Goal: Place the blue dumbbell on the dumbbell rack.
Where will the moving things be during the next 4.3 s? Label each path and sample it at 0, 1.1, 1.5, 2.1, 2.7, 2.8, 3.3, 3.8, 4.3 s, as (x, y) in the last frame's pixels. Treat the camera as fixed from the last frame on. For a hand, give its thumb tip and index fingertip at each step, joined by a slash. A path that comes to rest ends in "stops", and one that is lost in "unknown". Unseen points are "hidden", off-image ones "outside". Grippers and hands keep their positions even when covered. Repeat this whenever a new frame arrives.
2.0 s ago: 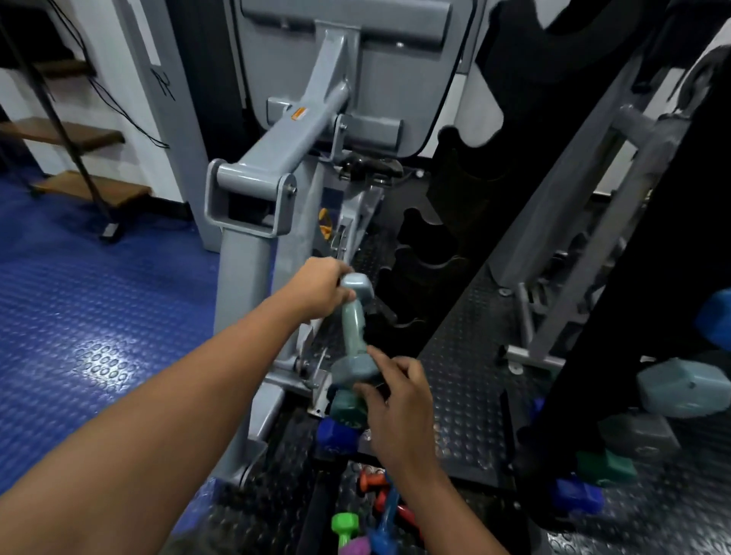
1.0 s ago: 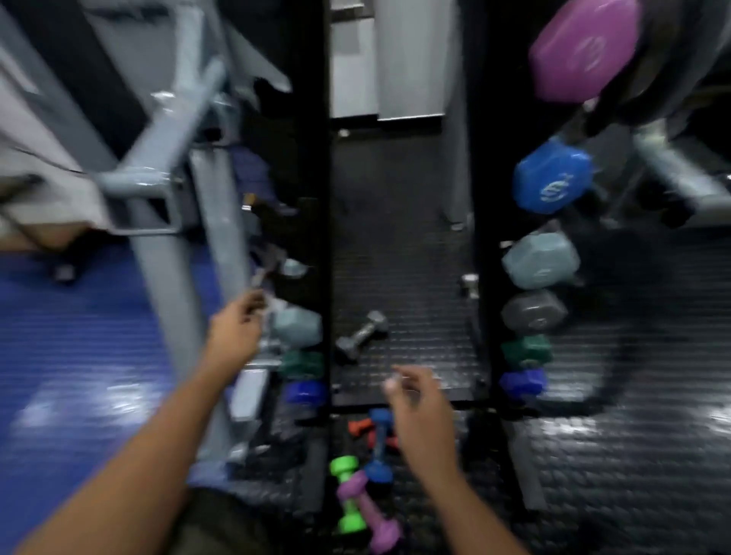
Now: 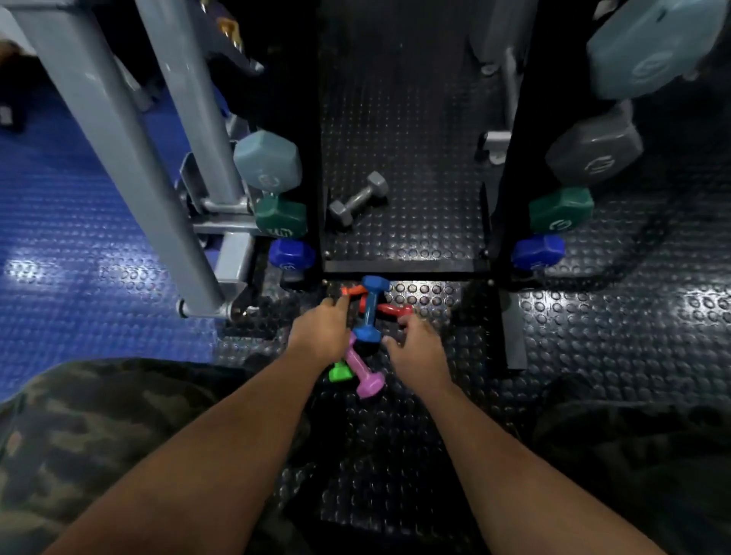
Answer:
blue dumbbell: (371, 309) (371, 309) (371, 309) (378, 312) (409, 262) (408, 250) (323, 203) (166, 164) (121, 76)
left hand: (351, 329)/(344, 299) (354, 335)/(346, 312) (382, 293)/(383, 264) (372, 294)/(377, 278) (381, 260)/(369, 203) (373, 260)/(359, 204) (260, 243)/(231, 163) (71, 193)/(35, 68) (47, 21)/(49, 32)
right hand: (385, 338)/(397, 323) (376, 351)/(386, 334) (373, 331)/(371, 332) (373, 330)/(382, 332) (431, 282)/(443, 278) (446, 264)/(453, 253) (410, 254)/(396, 131) (289, 243)/(301, 102) (172, 151)/(246, 44)

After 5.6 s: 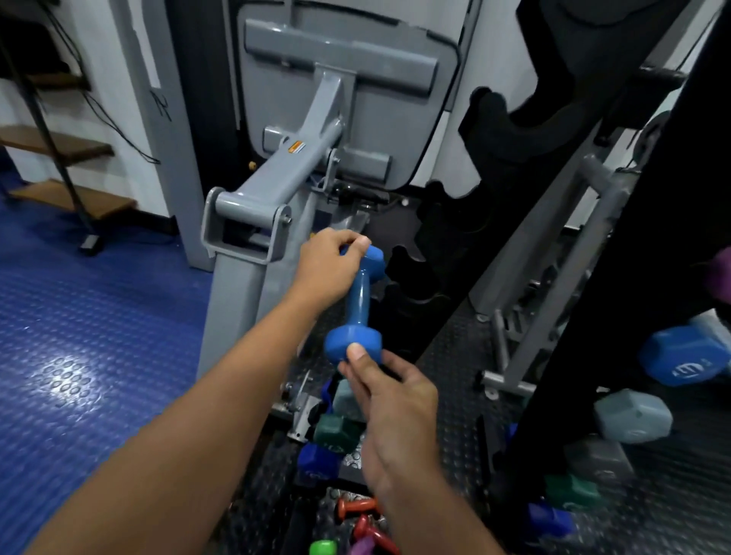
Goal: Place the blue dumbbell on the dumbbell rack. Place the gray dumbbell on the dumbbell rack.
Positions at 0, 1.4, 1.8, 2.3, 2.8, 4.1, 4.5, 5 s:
blue dumbbell: (359, 303) (412, 277) stops
gray dumbbell: (377, 402) (377, 402) (377, 402) (377, 402) (377, 402) (377, 402) (384, 408) (389, 429)
left hand: (364, 238)/(368, 247) (394, 252)/(397, 258) (364, 372)/(353, 347) (421, 526)/(396, 471) (435, 529)/(407, 480) (378, 433)/(365, 399) (380, 427)/(366, 408) (384, 454)/(373, 439)
right hand: (351, 348)/(369, 344) (415, 359)/(425, 360) (441, 457)/(457, 437) (478, 545)/(489, 518) (471, 532)/(478, 517) (416, 442)/(420, 432) (411, 448)/(416, 432) (417, 455)/(418, 430)

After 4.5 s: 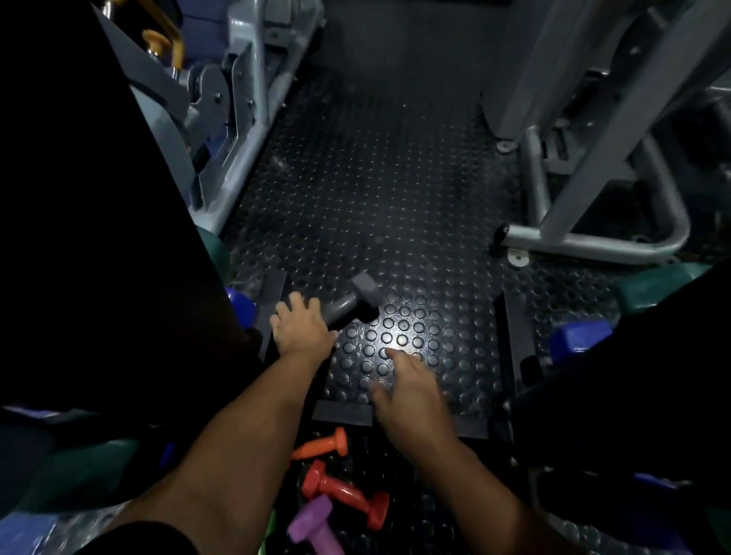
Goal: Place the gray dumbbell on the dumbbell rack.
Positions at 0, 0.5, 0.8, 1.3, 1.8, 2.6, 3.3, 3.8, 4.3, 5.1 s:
gray dumbbell: (339, 308) (350, 339) (368, 374) (366, 509) hidden hidden hidden hidden hidden hidden
left hand: (338, 336)/(313, 310) (345, 375)/(329, 353) (345, 411)/(343, 385) (336, 547)/(343, 474) unknown
right hand: (373, 378)/(384, 348) (390, 382)/(392, 340) (395, 382)/(414, 327) outside/(430, 451) unknown

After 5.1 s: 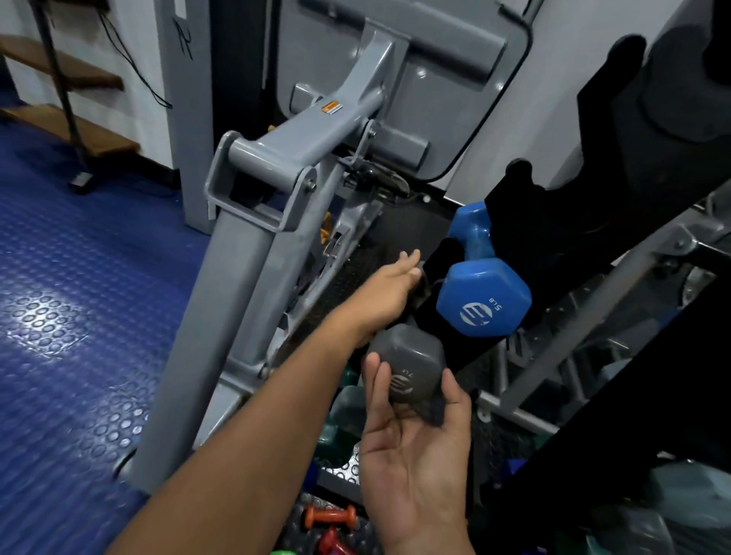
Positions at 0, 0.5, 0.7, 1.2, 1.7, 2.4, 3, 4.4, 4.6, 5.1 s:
light blue dumbbell: (348, 407) (348, 407) (348, 407) (359, 392) (333, 347) (327, 495) (494, 503) (511, 394) (499, 411) (485, 423)
gray dumbbell: (409, 346) (409, 348) (409, 348) (409, 348) (409, 348) (409, 348) (410, 348) (341, 287) (344, 316) (346, 351)
left hand: (417, 269)/(417, 257) (357, 278)/(372, 284) (356, 297)/(365, 300) (387, 316)/(381, 332) (343, 284)/(341, 305) (345, 307)/(345, 336) (434, 312)/(400, 333) (336, 300)/(333, 291) (351, 339)/(336, 319) (366, 383)/(339, 347)
right hand: (435, 360)/(392, 350) (414, 451)/(397, 443) (368, 439)/(367, 441) (356, 388)/(354, 399) (305, 376)/(309, 380) outside/(294, 552) (478, 549)/(465, 527) (509, 418)/(486, 407) (498, 440)/(475, 427) (482, 455)/(464, 442)

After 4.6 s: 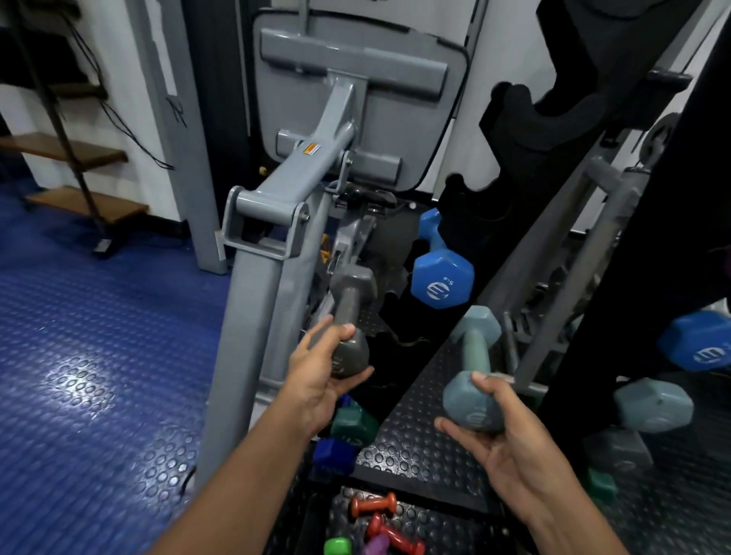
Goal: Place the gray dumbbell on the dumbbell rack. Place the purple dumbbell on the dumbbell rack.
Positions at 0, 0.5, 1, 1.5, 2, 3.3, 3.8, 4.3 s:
light blue dumbbell: (475, 363) (468, 374) (468, 365) (474, 392) (401, 405) (405, 329) (403, 337) (403, 337)
gray dumbbell: (348, 315) (355, 342) (376, 360) (375, 388) stops
left hand: (355, 330)/(343, 318) (375, 364)/(349, 341) (385, 403)/(352, 331) (369, 374)/(344, 321) (378, 320)/(389, 308) (399, 281)/(404, 266) (374, 335)/(376, 312) (349, 501)/(325, 493)
right hand: (471, 379)/(461, 379) (463, 394)/(454, 392) (461, 380)/(452, 382) (463, 413)/(458, 411) (382, 456)/(382, 435) (422, 337)/(374, 358) (398, 347)/(388, 356) (411, 413)/(398, 375)

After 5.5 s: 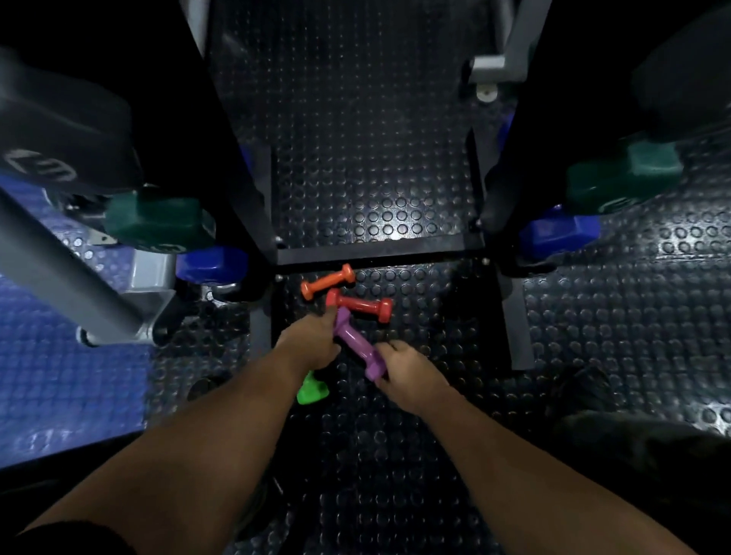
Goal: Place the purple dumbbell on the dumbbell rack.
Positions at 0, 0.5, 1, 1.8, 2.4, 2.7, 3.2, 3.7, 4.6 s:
purple dumbbell: (358, 342) (359, 344) (354, 334) (212, 379) hidden hidden hidden hidden hidden
left hand: (336, 348)/(334, 302) (335, 337)/(351, 315) (328, 324)/(338, 307) (112, 408)/(133, 341) unknown
right hand: (376, 374)/(378, 353) (383, 378)/(379, 357) (371, 359)/(370, 338) (319, 440)/(268, 344) unknown

